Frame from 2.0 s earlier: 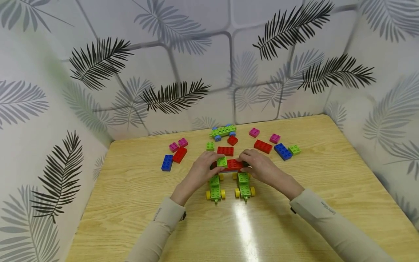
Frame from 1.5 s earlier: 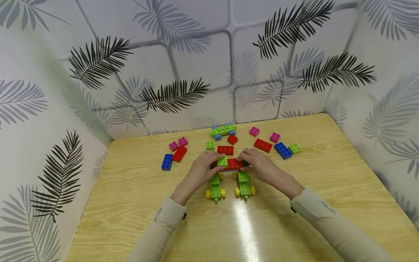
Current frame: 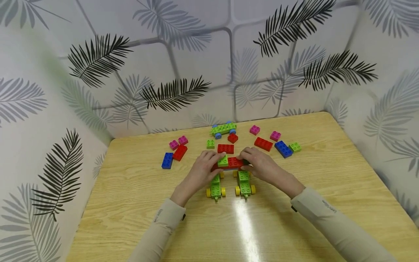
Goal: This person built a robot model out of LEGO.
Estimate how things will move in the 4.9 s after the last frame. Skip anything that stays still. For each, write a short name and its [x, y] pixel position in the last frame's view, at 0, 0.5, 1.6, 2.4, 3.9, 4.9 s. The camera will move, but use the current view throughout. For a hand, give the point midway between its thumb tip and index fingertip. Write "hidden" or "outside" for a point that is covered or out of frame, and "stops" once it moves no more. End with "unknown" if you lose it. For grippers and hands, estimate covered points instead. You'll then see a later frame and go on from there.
small lime green square brick: [295, 147] [295, 147] hidden [296, 149] [233, 158] [232, 158]
left hand: [224, 160] [212, 159] stops
right hand: [238, 162] [238, 162] [266, 140] [288, 149] [230, 158] [230, 159]

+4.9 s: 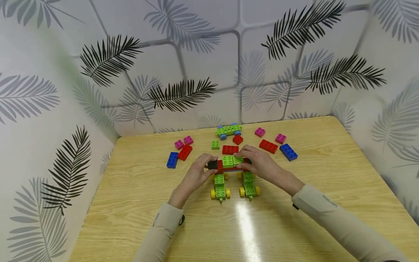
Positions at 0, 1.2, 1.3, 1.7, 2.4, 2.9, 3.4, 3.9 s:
blue rectangular brick: [289, 152] [289, 152] [289, 152] [289, 152] [289, 152] [288, 150] [288, 150] [261, 142]
left hand: [218, 162] [218, 162] [218, 162] [218, 162] [217, 162] [220, 162] [224, 160] [226, 159]
right hand: [235, 160] [235, 162] [235, 162] [235, 161] [237, 154] [280, 146] [283, 149] [260, 142]

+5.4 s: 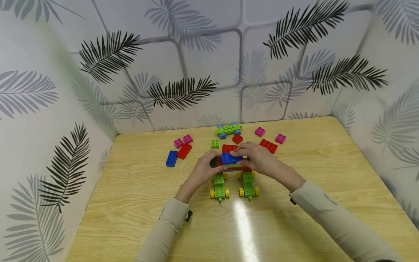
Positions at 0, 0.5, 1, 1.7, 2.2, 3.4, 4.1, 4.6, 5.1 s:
blue rectangular brick: [172, 159] [172, 159] [172, 159] [172, 159] [172, 159] [172, 159] [172, 159] [172, 155] [171, 147]
left hand: [226, 159] [226, 159] [227, 156] [227, 157] [227, 158] [228, 158] [208, 145] [177, 151] [177, 144]

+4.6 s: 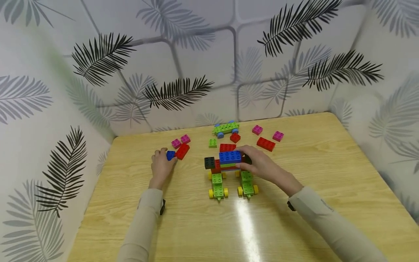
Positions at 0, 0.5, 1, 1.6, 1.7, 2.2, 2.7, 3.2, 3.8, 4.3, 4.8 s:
blue rectangular brick: [170, 156] [168, 147] [218, 147] [231, 156] stops
left hand: [175, 151] [174, 145] [220, 145] [232, 154] [232, 154] [229, 154] [226, 155] stops

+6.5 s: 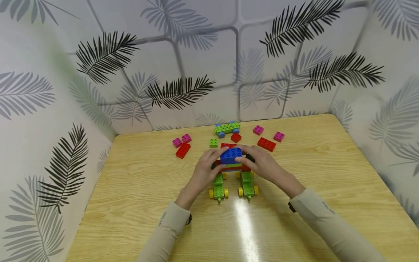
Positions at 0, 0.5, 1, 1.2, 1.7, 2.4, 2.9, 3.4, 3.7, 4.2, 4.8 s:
flat red rectangular brick: [266, 145] [266, 145] [266, 145] [266, 145] [266, 145] [266, 145] [265, 144] [264, 143] [263, 143] [262, 144] [248, 140]
right hand: [235, 152] [235, 152] [234, 152] [234, 151] [234, 151] [235, 150] [249, 137] [258, 138] [257, 140] [258, 143] [242, 139]

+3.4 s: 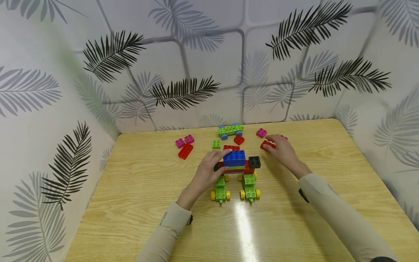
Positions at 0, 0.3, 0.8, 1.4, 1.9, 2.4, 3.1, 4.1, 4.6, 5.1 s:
flat red rectangular brick: [268, 146] [266, 146] [265, 147] [252, 142] [246, 150] stops
left hand: [229, 157] [229, 157] [229, 157] [229, 157] [229, 155] [229, 154] [229, 154] [229, 154] [196, 141] [191, 145]
right hand: [261, 141] [261, 143] [261, 146] [246, 141] [239, 150] [236, 149] stops

